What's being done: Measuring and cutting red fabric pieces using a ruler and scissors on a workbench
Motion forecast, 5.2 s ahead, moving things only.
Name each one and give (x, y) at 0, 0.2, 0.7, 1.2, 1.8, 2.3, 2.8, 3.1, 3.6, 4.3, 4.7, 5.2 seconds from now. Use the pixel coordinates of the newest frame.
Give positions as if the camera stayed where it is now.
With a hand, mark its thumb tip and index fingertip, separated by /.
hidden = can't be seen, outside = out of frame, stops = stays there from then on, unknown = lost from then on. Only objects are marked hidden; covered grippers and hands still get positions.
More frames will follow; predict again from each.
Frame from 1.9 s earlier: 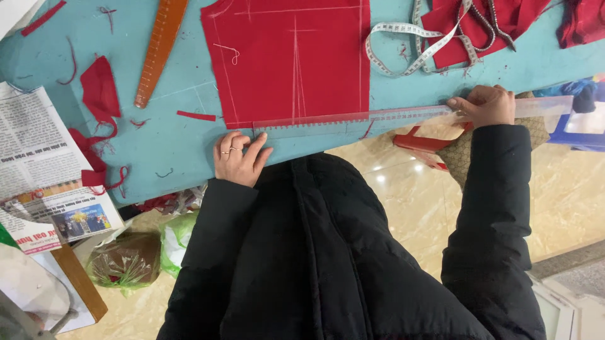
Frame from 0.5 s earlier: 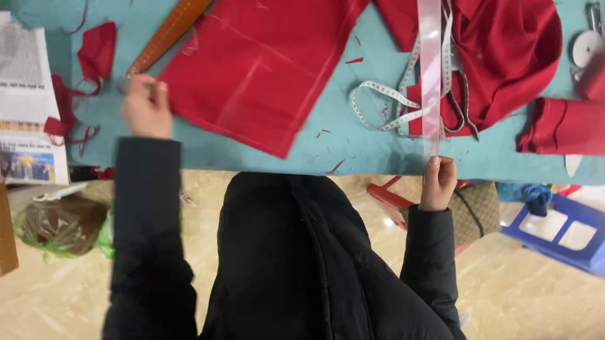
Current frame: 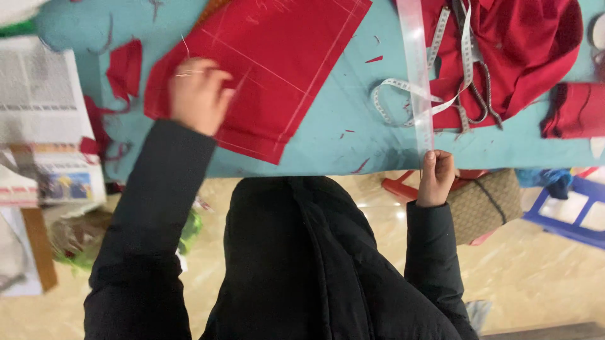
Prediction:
long clear ruler: (416, 61) (424, 75) (434, 134) (422, 113) (411, 97) (362, 116) (373, 126) (382, 119) (369, 87) (251, 73) (134, 66) (180, 103)
chalk-marked red fabric panel: (260, 66) (266, 76) (288, 82) (289, 76) (294, 75) (271, 46) (269, 49) (267, 54) (277, 56) (266, 42) stops
left hand: (229, 93)/(227, 79) (277, 51)/(285, 36) (327, 3)/outside (336, 6)/outside (360, 17)/(364, 5) (273, 116)/(285, 81) (257, 144)/(267, 128) (264, 188)/(276, 171) (215, 118)/(208, 105) (228, 116)/(235, 83) (99, 47)/(116, 38) (111, 59)/(128, 59)
right hand: (433, 153)/(432, 155) (413, 165)/(411, 166) (378, 237)/(376, 240) (376, 213)/(381, 214) (385, 173)/(403, 162) (350, 224)/(357, 216) (346, 218)/(350, 211) (347, 210)/(350, 202) (345, 191)/(347, 183) (279, 173)/(291, 158) (316, 153)/(326, 138) (450, 95)/(467, 85)

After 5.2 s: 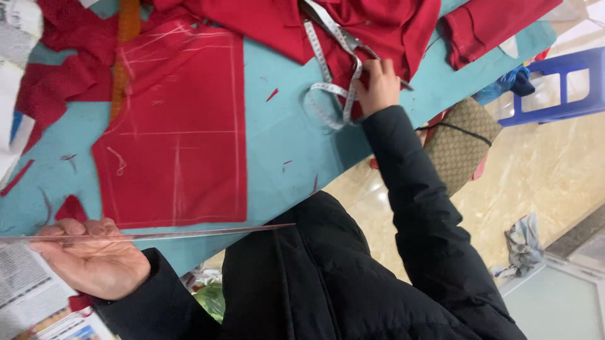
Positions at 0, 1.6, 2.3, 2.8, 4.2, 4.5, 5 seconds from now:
long clear ruler: (118, 238) (153, 237) (221, 222) (225, 222) (226, 224) (231, 212) (229, 214)
white tailor's chalk: hidden (359, 47) (254, 156) (242, 130) (247, 121) (243, 121) (243, 118)
white measuring tape: (338, 87) (307, 135) stops
left hand: (34, 246)/(54, 234) (132, 259)/(135, 244) (228, 206)/(213, 188) (225, 205)/(214, 188) (225, 202)/(215, 185) (229, 194)/(218, 177) (227, 192)/(218, 174)
right hand: (357, 82)/(365, 67) (356, 45)/(365, 46) (257, 156)/(257, 152) (246, 130)/(243, 126) (252, 120)/(250, 117) (245, 118)/(245, 119) (246, 113)/(245, 114)

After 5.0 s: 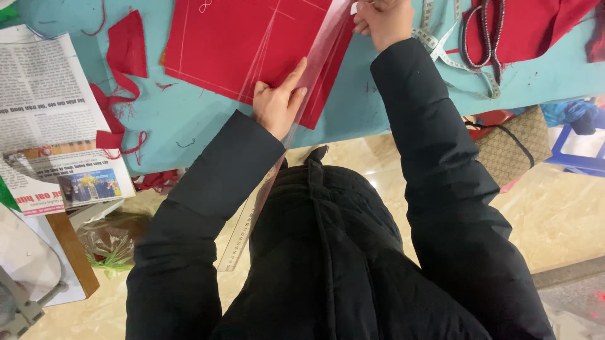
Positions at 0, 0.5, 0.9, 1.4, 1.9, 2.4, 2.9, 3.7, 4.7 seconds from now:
long clear ruler: (295, 113) (294, 114) (295, 115) (297, 115) (296, 115) (297, 114) (297, 116) (297, 115) (316, 101)
white tailor's chalk: (354, 8) (355, 5) (353, 9) (328, 70) (345, 32) (325, 78) (346, 31) (337, 59) (301, 156)
left hand: (302, 88)/(305, 62) (305, 88)/(307, 62) (306, 88)/(308, 60) (306, 87)/(308, 61) (307, 87)/(308, 61) (308, 89)/(307, 61) (306, 88)/(306, 61) (307, 89)/(306, 61) (331, 38)/outside
right hand: (362, 3)/(359, 5) outside/(360, 8) (361, 5)/(358, 14) (331, 64)/(331, 69) (350, 27)/(348, 28) (330, 70)/(329, 76) (353, 26)/(351, 30) (343, 53)/(340, 56) (308, 151)/(302, 150)

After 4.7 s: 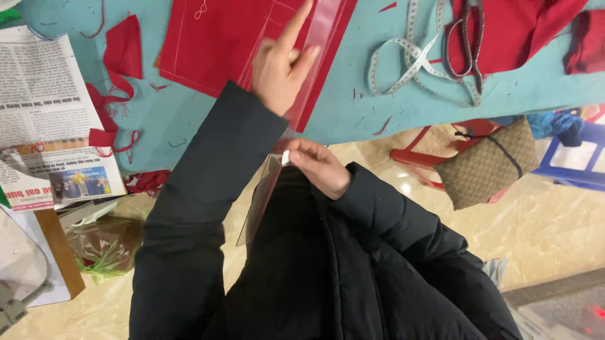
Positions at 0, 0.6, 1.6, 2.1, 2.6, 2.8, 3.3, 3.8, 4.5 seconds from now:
long clear ruler: (298, 104) outside outside stops
chalk-marked red fabric panel: (241, 47) (265, 25) (271, 17) (280, 14) (308, 9) (312, 6) (309, 2) outside (282, 4)
white tailor's chalk: (285, 158) (496, 3) outside stops
large tailor's scissors: (467, 28) (467, 28) outside outside outside outside outside (387, 46) (377, 66)
white measuring tape: (418, 59) (418, 59) (418, 59) (418, 59) (432, 46) (436, 42) stops
left hand: (317, 47)/(306, 8) (289, 79)/(289, 56) (346, 0)/outside outside outside outside outside outside outside
right hand: (294, 153)/(288, 152) (507, 1)/(500, 6) (463, 52)/(486, 21) (469, 59)/(491, 30) (516, 11)/(535, 11) outside (472, 65)/(462, 61) (356, 113)/(354, 112) (347, 121)/(350, 116)

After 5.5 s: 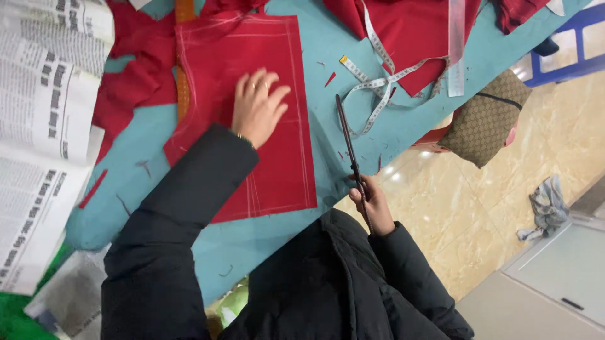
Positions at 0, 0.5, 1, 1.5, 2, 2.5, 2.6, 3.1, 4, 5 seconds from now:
large tailor's scissors: (354, 165) (366, 227) (362, 242) (340, 230) (336, 232) (333, 231) (334, 233) (338, 264) (322, 292) (321, 267)
right hand: (348, 190)/(348, 178) (364, 249)/(358, 238) (356, 263)/(352, 251) (333, 253)/(331, 240) (328, 253)/(327, 241) (324, 252)/(325, 239) (324, 253)/(325, 240) (334, 284)/(326, 265) (329, 321)/(312, 289) (328, 300)/(314, 269)

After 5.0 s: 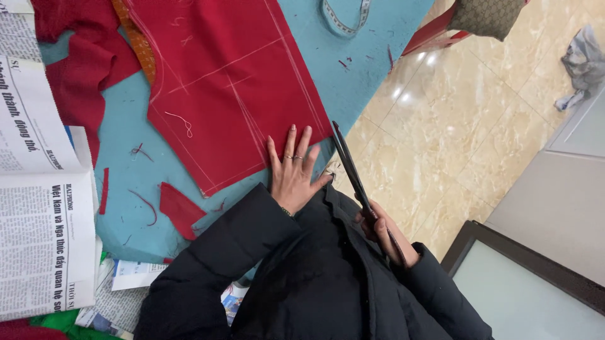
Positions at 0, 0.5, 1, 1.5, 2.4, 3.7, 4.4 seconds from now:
chalk-marked red fabric panel: (232, 76) (238, 75) (248, 78) (248, 78) (248, 78) (237, 76) (232, 77)
large tailor's scissors: (362, 194) (369, 201) (366, 207) (356, 199) (363, 202) (363, 203) (358, 195)
left hand: (333, 174)/(319, 144) (299, 138)/(282, 124) (305, 130)/(299, 115) (270, 51)/(256, 25) (327, 176)/(328, 146) (303, 148)/(290, 133) (331, 169)/(330, 146)

